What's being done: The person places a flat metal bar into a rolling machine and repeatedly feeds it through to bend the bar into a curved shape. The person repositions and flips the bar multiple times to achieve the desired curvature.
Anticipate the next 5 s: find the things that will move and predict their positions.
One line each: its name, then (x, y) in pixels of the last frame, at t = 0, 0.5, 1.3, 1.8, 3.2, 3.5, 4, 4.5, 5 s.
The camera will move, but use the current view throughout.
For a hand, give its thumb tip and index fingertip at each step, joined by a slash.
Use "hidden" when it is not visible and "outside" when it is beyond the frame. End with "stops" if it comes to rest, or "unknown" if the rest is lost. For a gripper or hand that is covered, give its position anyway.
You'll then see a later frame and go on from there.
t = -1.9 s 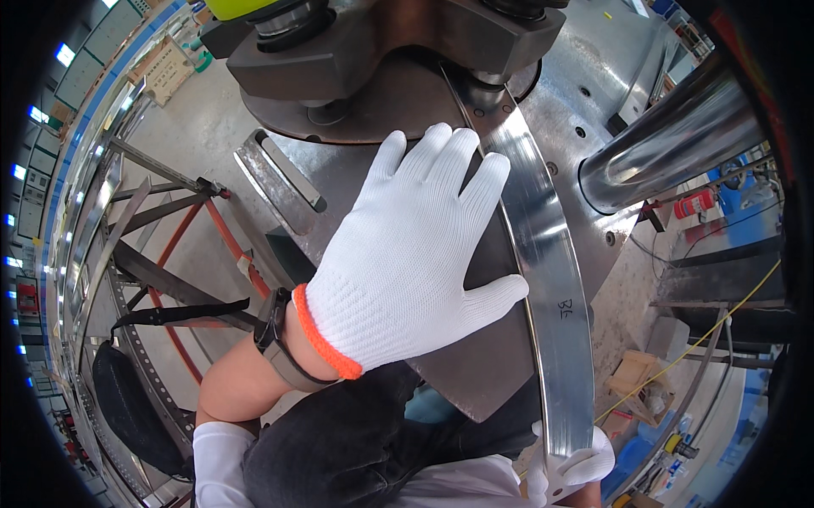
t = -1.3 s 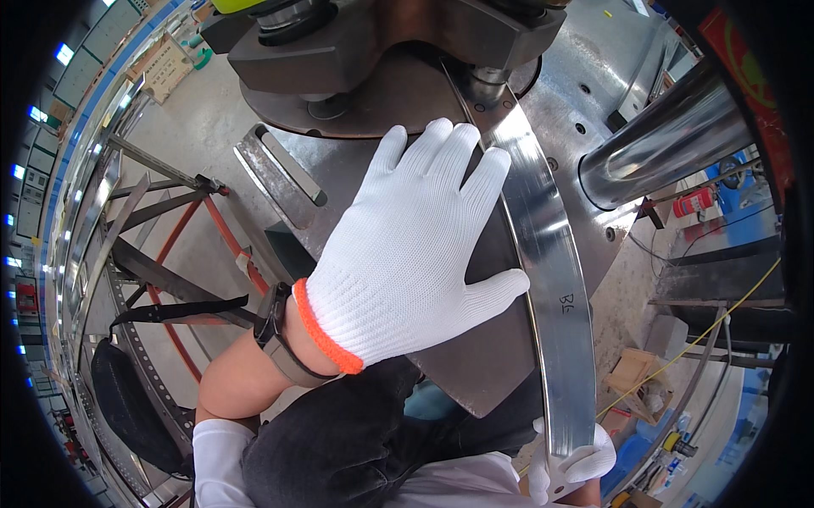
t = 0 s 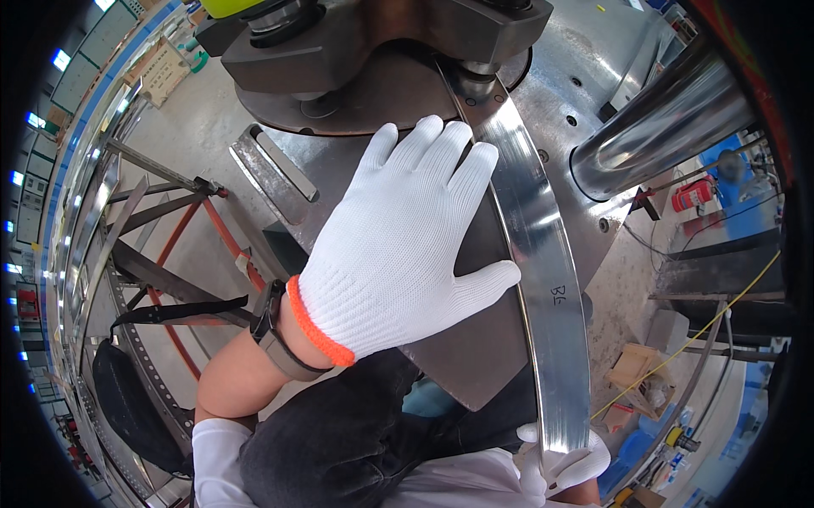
left hand: (499, 265)/(488, 148) (496, 266)/(501, 159) stops
right hand: (564, 482)/(512, 420) (551, 492)/(505, 425) (544, 496)/(503, 440) unknown

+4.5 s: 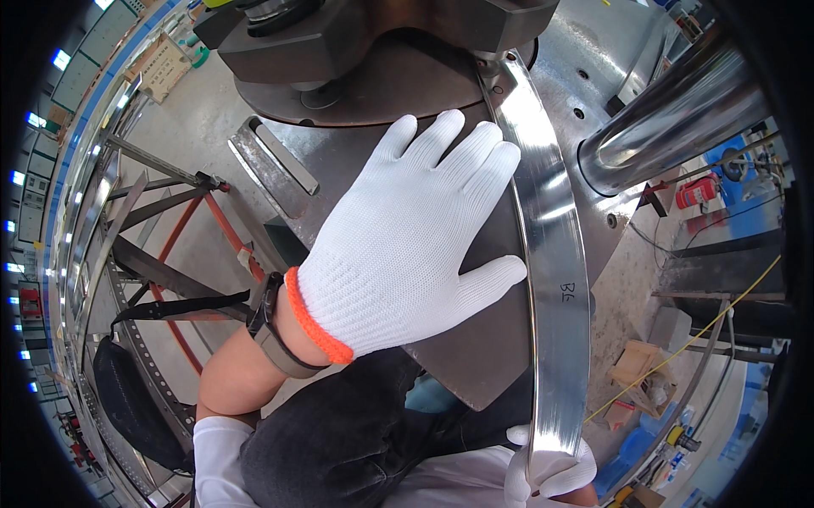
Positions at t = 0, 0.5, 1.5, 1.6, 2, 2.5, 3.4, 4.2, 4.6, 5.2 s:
left hand: (504, 262)/(508, 151) (503, 262)/(509, 150) (498, 261)/(507, 154) (498, 261)/(506, 154) (498, 261)/(507, 152) (500, 262)/(509, 154) (494, 265)/(513, 175) (497, 266)/(515, 183) (493, 265)/(519, 170) (502, 271)/(515, 162)
right hand: (546, 493)/(501, 425) (547, 495)/(502, 427) (544, 507)/(501, 433) outside/(502, 443) outside/(520, 486) (537, 507)/(523, 488) (542, 505)/(505, 452) (538, 501)/(500, 442) (540, 488)/(506, 426) (543, 476)/(516, 395)

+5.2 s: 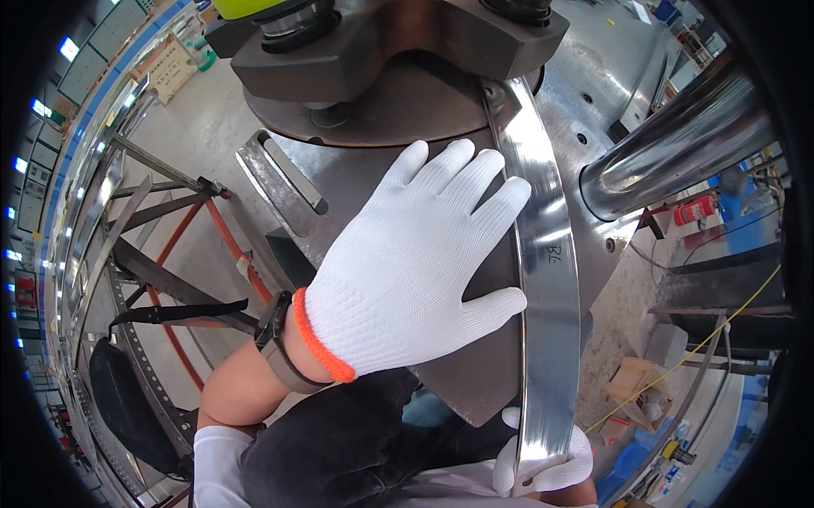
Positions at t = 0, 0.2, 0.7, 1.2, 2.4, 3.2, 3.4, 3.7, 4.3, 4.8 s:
right hand: (538, 489)/(512, 411) (542, 488)/(512, 412) (544, 482)/(514, 409) (544, 448)/(506, 404) (542, 447)/(496, 404) (549, 447)/(506, 401) (544, 446)/(506, 401) (543, 446)/(504, 402) (537, 441)/(497, 397) (538, 466)/(494, 402)

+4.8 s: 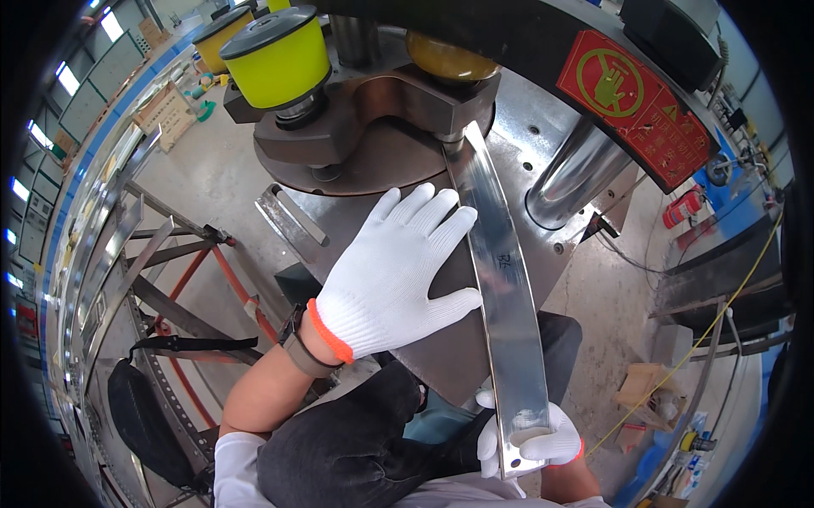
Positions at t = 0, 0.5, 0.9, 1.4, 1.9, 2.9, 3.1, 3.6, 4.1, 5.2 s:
right hand: (527, 450)/(480, 396) (528, 457)/(480, 398) (531, 459)/(481, 403) (542, 457)/(486, 407) (548, 456)/(488, 409) (547, 438)/(491, 391) (552, 438)/(496, 392) (563, 429)/(496, 387) (566, 424)/(491, 386) (547, 428)/(493, 394)

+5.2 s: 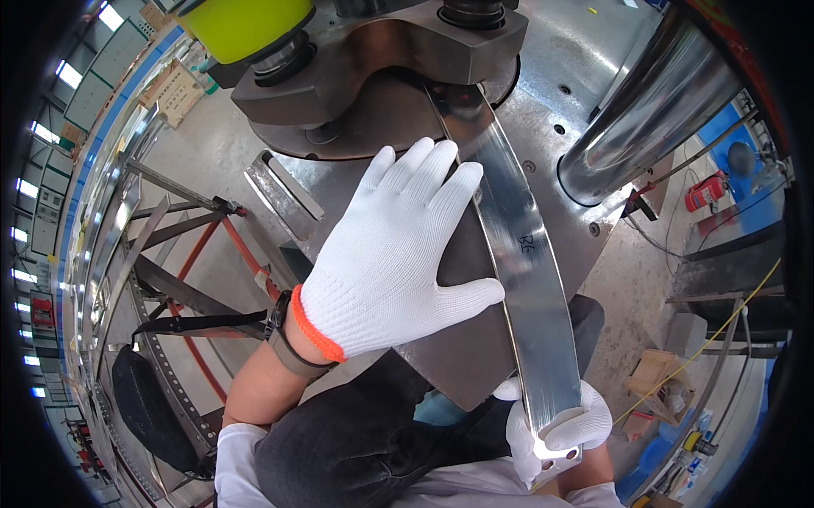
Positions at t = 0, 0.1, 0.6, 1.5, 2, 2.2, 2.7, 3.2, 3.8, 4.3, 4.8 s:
shiny flat metal bar: (525, 251) (526, 252) (524, 252) (526, 252) (524, 252) (525, 252) (524, 258) (523, 271) (521, 268) (510, 239) (505, 178)
right hand: (562, 437)/(506, 393) (552, 436)/(499, 397) (553, 429)/(501, 392) (565, 435)/(506, 383) (573, 440)/(513, 376) (570, 444)/(510, 379) (550, 465)/(499, 407) (565, 422)/(492, 379) (472, 458)/(453, 434) (438, 470)/(399, 451) (420, 337)/(393, 279)

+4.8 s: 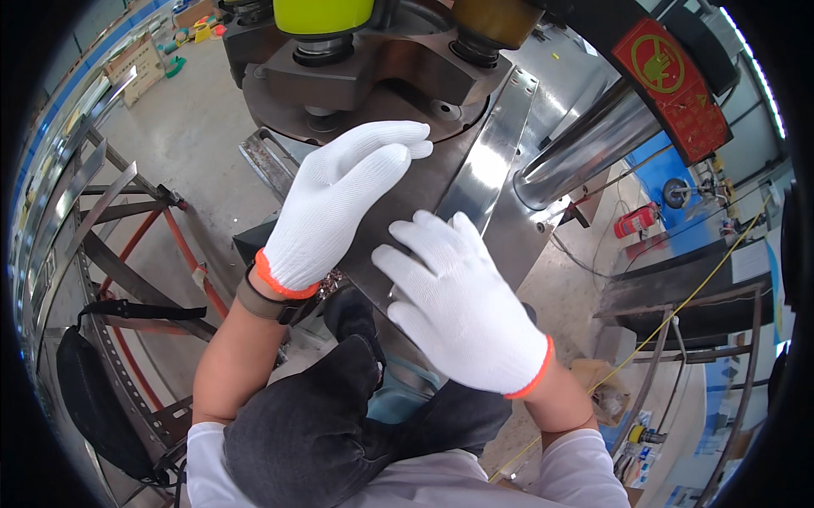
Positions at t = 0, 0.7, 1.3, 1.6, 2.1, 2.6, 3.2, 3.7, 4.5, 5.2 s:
shiny flat metal bar: hidden hidden hidden hidden hidden (625, 172) (631, 250) (665, 321) (496, 268) (498, 248)
left hand: (393, 153)/(417, 132) (386, 147)/(411, 125) (385, 162)/(402, 132) (383, 162)/(401, 138) (400, 175)/(415, 135) (387, 167)/(403, 137) (399, 170)/(415, 137) (406, 182)/(411, 169) (445, 247)/(450, 175) (459, 236)/(445, 160)
right hand: (400, 309)/(381, 254) (467, 134)/(471, 132) (664, 186)/(657, 168) (618, 114)/(616, 110) (616, 125)/(614, 121) (631, 169)/(617, 154) (609, 296)/(607, 271) (560, 473)/(564, 441) (553, 422)/(506, 384) (547, 400)/(528, 389)

